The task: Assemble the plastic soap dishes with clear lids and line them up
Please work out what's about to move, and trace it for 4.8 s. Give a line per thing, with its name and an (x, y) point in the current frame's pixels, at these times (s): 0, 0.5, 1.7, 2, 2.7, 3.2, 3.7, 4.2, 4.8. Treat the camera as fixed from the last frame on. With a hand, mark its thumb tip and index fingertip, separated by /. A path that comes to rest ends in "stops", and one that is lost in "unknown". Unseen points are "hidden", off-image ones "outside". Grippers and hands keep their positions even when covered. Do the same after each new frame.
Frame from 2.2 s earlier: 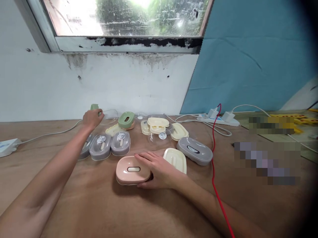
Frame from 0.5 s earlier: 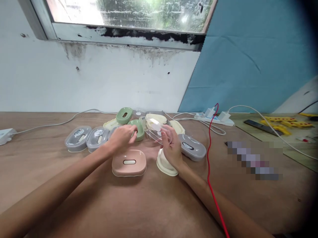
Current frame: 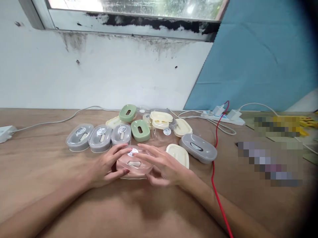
pink soap dish: (134, 165) (134, 165) (135, 166) (135, 167) (134, 172) (134, 173) (134, 172) (132, 171) (124, 171)
clear lid with sticker: (135, 160) (134, 161) (134, 163) (134, 164) (133, 169) (132, 170) (133, 169) (132, 167) (123, 168)
left hand: (126, 169)/(132, 149) (125, 175)/(131, 153) (128, 179)/(130, 150) (127, 182)/(131, 151) (126, 194)/(132, 156) (124, 192)/(132, 156) (126, 192)/(134, 156) (122, 184)/(133, 157) (116, 190)/(131, 158)
right hand: (144, 173)/(133, 155) (143, 177)/(134, 154) (140, 182)/(135, 149) (141, 185)/(135, 149) (140, 190)/(134, 154) (140, 189)/(131, 156) (140, 190)/(132, 156) (140, 194)/(132, 155) (143, 168)/(142, 144)

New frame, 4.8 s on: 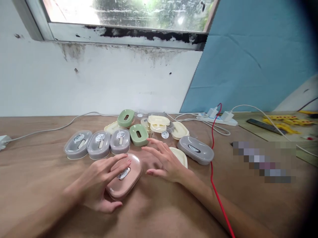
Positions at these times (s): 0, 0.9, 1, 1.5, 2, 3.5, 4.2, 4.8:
pink soap dish: (124, 177) (124, 179) (118, 176) (106, 168) (94, 165) stops
clear lid with sticker: (124, 175) (123, 176) (117, 173) (106, 165) (94, 162) stops
grey soap dish: (196, 150) (196, 150) (196, 150) (196, 150) (190, 143) (142, 162) (138, 158) (136, 158)
cream soap dish base: (178, 159) (178, 159) (178, 159) (178, 159) (178, 159) (175, 166) (166, 167) (157, 175)
left hand: (117, 197)/(131, 164) (128, 195)/(136, 177) (124, 186)/(131, 171) (115, 175)/(118, 163) (110, 168)/(117, 153) (132, 176)/(136, 170) (129, 171)/(132, 164) (130, 172)/(129, 165)
right hand: (144, 173)/(142, 149) (161, 144)/(163, 137) (167, 141)/(172, 132) (168, 140)/(184, 131) (181, 144)/(188, 139) (171, 144)/(167, 142) (168, 150)/(168, 152) (161, 158)/(157, 157)

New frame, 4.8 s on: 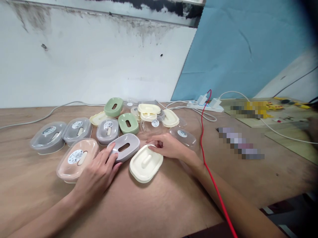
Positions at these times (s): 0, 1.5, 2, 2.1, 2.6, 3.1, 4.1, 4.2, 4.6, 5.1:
grey soap dish: (124, 148) (130, 161) stops
cream soap dish base: (146, 163) (130, 174) (131, 174) (131, 173) (132, 174) (132, 174) hidden hidden hidden hidden
clear lid with sticker: (152, 125) (152, 125) (152, 125) (152, 125) (152, 125) (152, 125) (131, 157) stops
left hand: (119, 163)/(117, 157) (120, 178)/(120, 166) (121, 175)/(119, 166) (121, 174)/(120, 166) (121, 176)/(124, 161) (122, 176)/(126, 165) (124, 175)/(118, 145) (124, 175)/(118, 146) (124, 176)/(118, 145) (125, 174)/(123, 150)
right hand: (151, 147)/(147, 146) (137, 178)/(131, 144) (136, 178)/(131, 146) (136, 179)/(131, 147) (139, 157)/(135, 140) (158, 134)/(154, 118) (132, 178)/(129, 143) (131, 179)/(127, 144) (133, 181)/(128, 144) (133, 181)/(127, 145)

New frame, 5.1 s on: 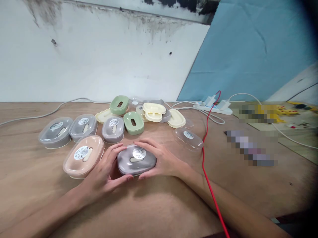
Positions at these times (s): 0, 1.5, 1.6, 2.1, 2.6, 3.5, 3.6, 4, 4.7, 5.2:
grey soap dish: (137, 161) (133, 158) (132, 160) (121, 173) (114, 161) (92, 155) stops
clear lid with sticker: (138, 157) (134, 154) (132, 156) (121, 168) (113, 156) (92, 151) stops
cream soap dish base: (176, 118) (176, 118) (176, 118) (176, 118) (176, 118) (176, 118) (176, 118) (177, 120) (141, 140) (135, 160)
left hand: (130, 173)/(129, 148) (126, 173)/(132, 152) (127, 177)/(135, 158) (118, 188)/(138, 176) (116, 174)/(127, 171) (117, 171)/(121, 170) (123, 179)/(126, 182) (126, 180)/(133, 186) (125, 181)/(136, 178) (132, 184)/(138, 159)
right hand: (138, 181)/(132, 144) (145, 170)/(138, 142) (146, 171)/(138, 142) (139, 159)/(132, 141) (159, 135)/(162, 123) (171, 129)/(177, 121) (172, 129)/(176, 122) (178, 127)/(179, 127) (156, 141)/(156, 139) (144, 151)/(139, 136)

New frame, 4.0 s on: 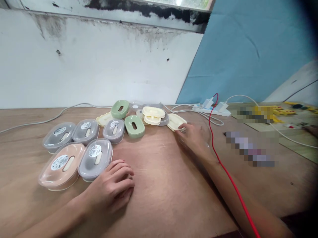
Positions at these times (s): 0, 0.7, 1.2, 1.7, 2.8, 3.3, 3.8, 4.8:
green soap dish: (135, 126) (135, 126) (135, 126) (153, 142) (142, 164) (142, 165) (142, 167) (140, 167)
cream soap dish base: (177, 123) (143, 143) (137, 162) (137, 164) (140, 177) (141, 178) (142, 179) hidden
left hand: (129, 183)/(136, 189) (127, 184)/(138, 181) (134, 187)/(140, 162) (135, 191)/(140, 165) (130, 177)/(135, 162) (132, 177)/(136, 165) (131, 179)/(136, 166) (130, 179)/(134, 168)
right hand: (178, 130)/(179, 129) (157, 144)/(157, 142) (145, 154)/(140, 139) (150, 144)/(151, 134) (144, 180)/(138, 147) (143, 182)/(136, 149) (143, 187)/(132, 152) (140, 183)/(133, 156)

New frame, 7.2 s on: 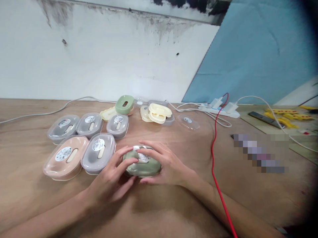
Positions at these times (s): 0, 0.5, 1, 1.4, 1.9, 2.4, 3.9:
green soap dish: (143, 163) (143, 162) (143, 163) (143, 159) (136, 157) (127, 152) (119, 141)
clear lid with sticker: (143, 159) (143, 158) (143, 159) (144, 155) (136, 153) (128, 149) (120, 138)
left hand: (131, 172)/(138, 162) (132, 171)/(135, 156) (134, 173)/(137, 158) (129, 167)/(136, 151) (132, 172)/(140, 159) (126, 168)/(138, 160) (120, 154)/(125, 149)
right hand: (140, 181)/(137, 150) (143, 177)/(138, 149) (143, 179)/(137, 149) (149, 175)/(139, 145) (144, 176)/(140, 145) (150, 153)/(144, 143) (160, 131)/(159, 122)

